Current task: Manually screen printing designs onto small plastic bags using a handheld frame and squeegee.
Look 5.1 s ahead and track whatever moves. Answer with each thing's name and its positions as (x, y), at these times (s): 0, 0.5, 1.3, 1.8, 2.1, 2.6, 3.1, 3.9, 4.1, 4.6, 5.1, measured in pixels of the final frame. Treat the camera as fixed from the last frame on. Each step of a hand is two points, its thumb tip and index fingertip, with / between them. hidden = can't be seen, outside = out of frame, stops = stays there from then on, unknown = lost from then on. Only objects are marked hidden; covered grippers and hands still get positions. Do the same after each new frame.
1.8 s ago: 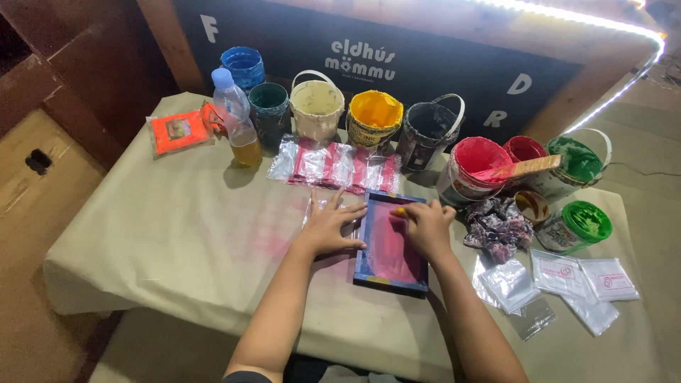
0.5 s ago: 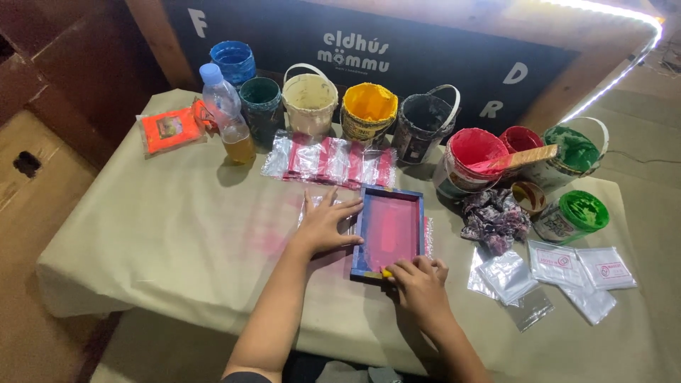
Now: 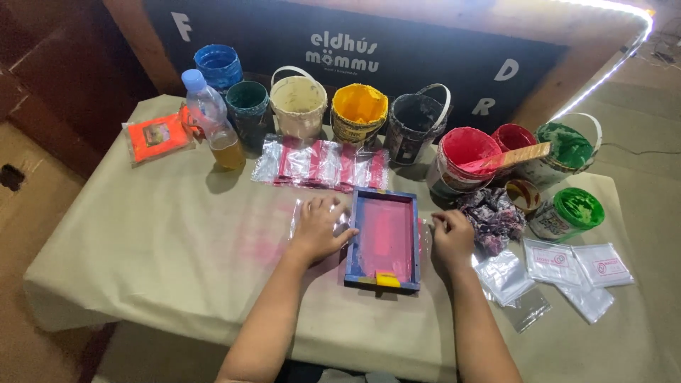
blue screen printing frame: (383, 239) (384, 237) (383, 235) (383, 234) (383, 234) (382, 236) (381, 237) (358, 234) (346, 229) (347, 232) (356, 233)
clear plastic bag with pink stripes: (425, 234) (423, 233) (423, 235) (423, 234) (423, 236) (422, 239) (421, 241) (412, 238) (411, 238) (417, 239) (412, 237)
left hand: (356, 233)/(346, 215) (358, 235)/(343, 235) (353, 230)/(340, 234) (354, 230)/(340, 234) (353, 230)/(341, 235) (354, 231)/(341, 235) (351, 230)/(340, 234) (331, 226)/(319, 231) (319, 224)/(306, 230) (320, 225)/(306, 230) (331, 227)/(315, 233)
right hand: (435, 219)/(431, 216) (426, 228)/(424, 226) (424, 231)/(425, 228) (425, 231)/(424, 228) (425, 230)/(425, 229) (425, 231)/(426, 229) (425, 231)/(425, 229) (426, 231)/(425, 230) (427, 231)/(427, 231) (434, 231)/(433, 230) (419, 233)/(415, 229)

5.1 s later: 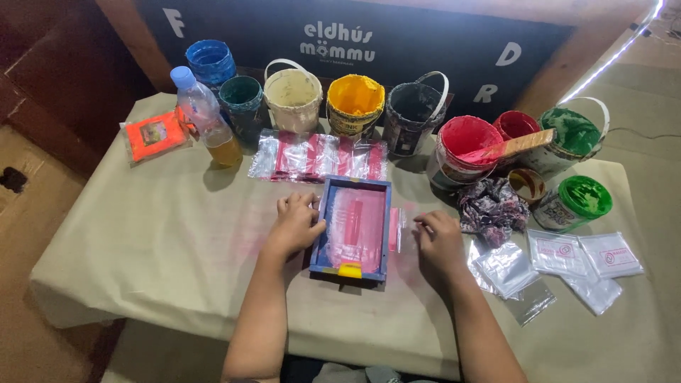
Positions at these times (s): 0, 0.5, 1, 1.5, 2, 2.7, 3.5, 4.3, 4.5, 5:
blue screen printing frame: (352, 229) (355, 230) (367, 230) (393, 217) (380, 226) (357, 230) stops
left hand: (328, 223)/(312, 229) (330, 223)/(315, 228) (339, 222)/(324, 225) (308, 219)/(304, 205) (303, 215)/(300, 203) (332, 222)/(316, 230) (327, 219)/(314, 228) stops
right hand: (417, 227)/(412, 223) (392, 235)/(390, 222) (390, 247)/(402, 233) (417, 237)/(429, 225) (408, 240)/(415, 227) (387, 242)/(396, 234) (401, 240)/(390, 228) stops

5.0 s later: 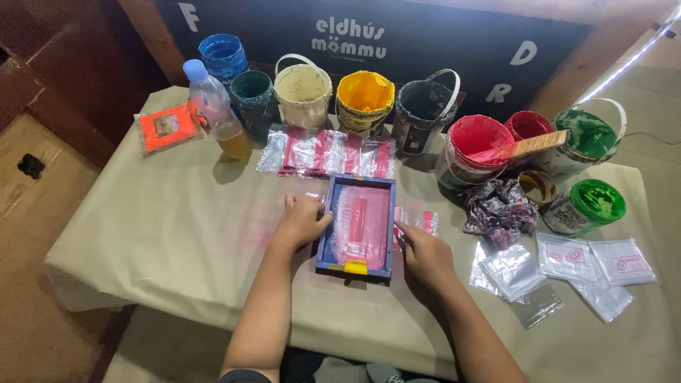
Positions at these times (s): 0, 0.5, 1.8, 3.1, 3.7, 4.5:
small yellow squeegee: (355, 266) (355, 266) (357, 250) (368, 190) (359, 248) (371, 202)
left hand: (334, 212)/(321, 224) (333, 213)/(320, 226) (332, 205)/(335, 184) stops
right hand: (408, 242)/(396, 223) (407, 241)/(395, 221) (357, 255)/(355, 252) (374, 194)/(367, 189) (374, 256)/(357, 245) (375, 204)/(367, 201)

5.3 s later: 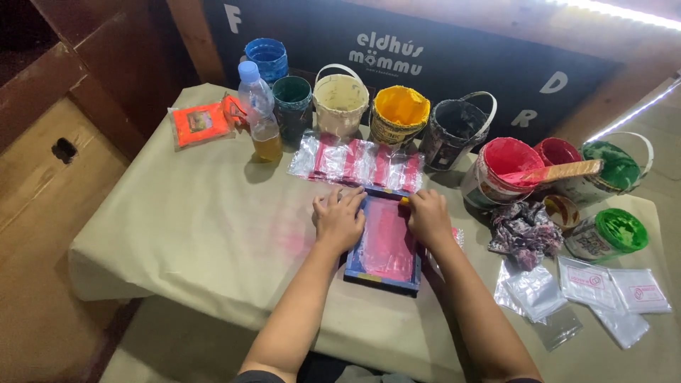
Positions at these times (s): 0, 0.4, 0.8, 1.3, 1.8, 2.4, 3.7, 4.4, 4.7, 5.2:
small yellow squeegee: (405, 200) (399, 257) (376, 261) (391, 206) (382, 267) (392, 231) (390, 258) (379, 259) (393, 239) (387, 230)
right hand: (411, 205)/(409, 205) (404, 266)/(403, 264) (375, 268)/(376, 271) (393, 210)/(388, 205) (390, 273)/(384, 266) (397, 238)/(392, 231) (401, 272)/(392, 258) (386, 264)/(378, 255) (401, 247)/(394, 242) (395, 237)/(386, 232)

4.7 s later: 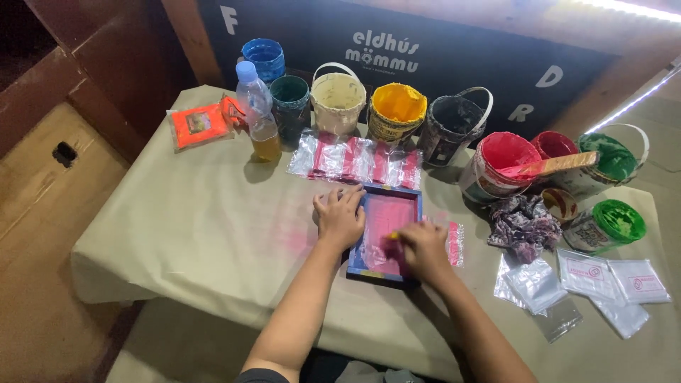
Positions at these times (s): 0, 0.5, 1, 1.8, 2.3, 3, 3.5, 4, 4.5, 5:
small yellow squeegee: (395, 235) (388, 226) (398, 228) (396, 267) (390, 213) (411, 204) (403, 227) (391, 264) (395, 214) (386, 255)
right hand: (403, 243)/(396, 238) (397, 234)/(388, 228) (407, 237)/(399, 234) (403, 276)/(394, 266) (393, 217)/(389, 212) (416, 210)/(412, 205) (413, 232)/(405, 226) (399, 279)/(393, 273) (391, 213)/(395, 216) (394, 261)/(386, 253)

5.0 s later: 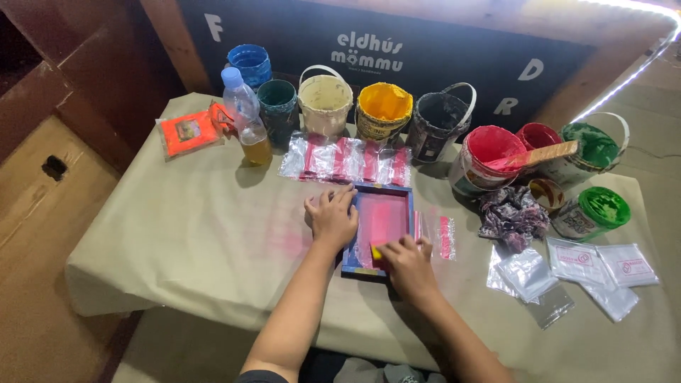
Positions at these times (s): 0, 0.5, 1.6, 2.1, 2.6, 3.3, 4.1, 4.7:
small yellow squeegee: (378, 253) (395, 200) (393, 196) (386, 255) (386, 195) (383, 259) (394, 249) (390, 194)
right hand: (386, 258)/(378, 252) (399, 204)/(393, 200) (396, 200)/(393, 197) (396, 263)/(387, 254) (392, 200)/(387, 197) (394, 267)/(384, 258) (402, 257)/(392, 248) (396, 200)/(391, 196)

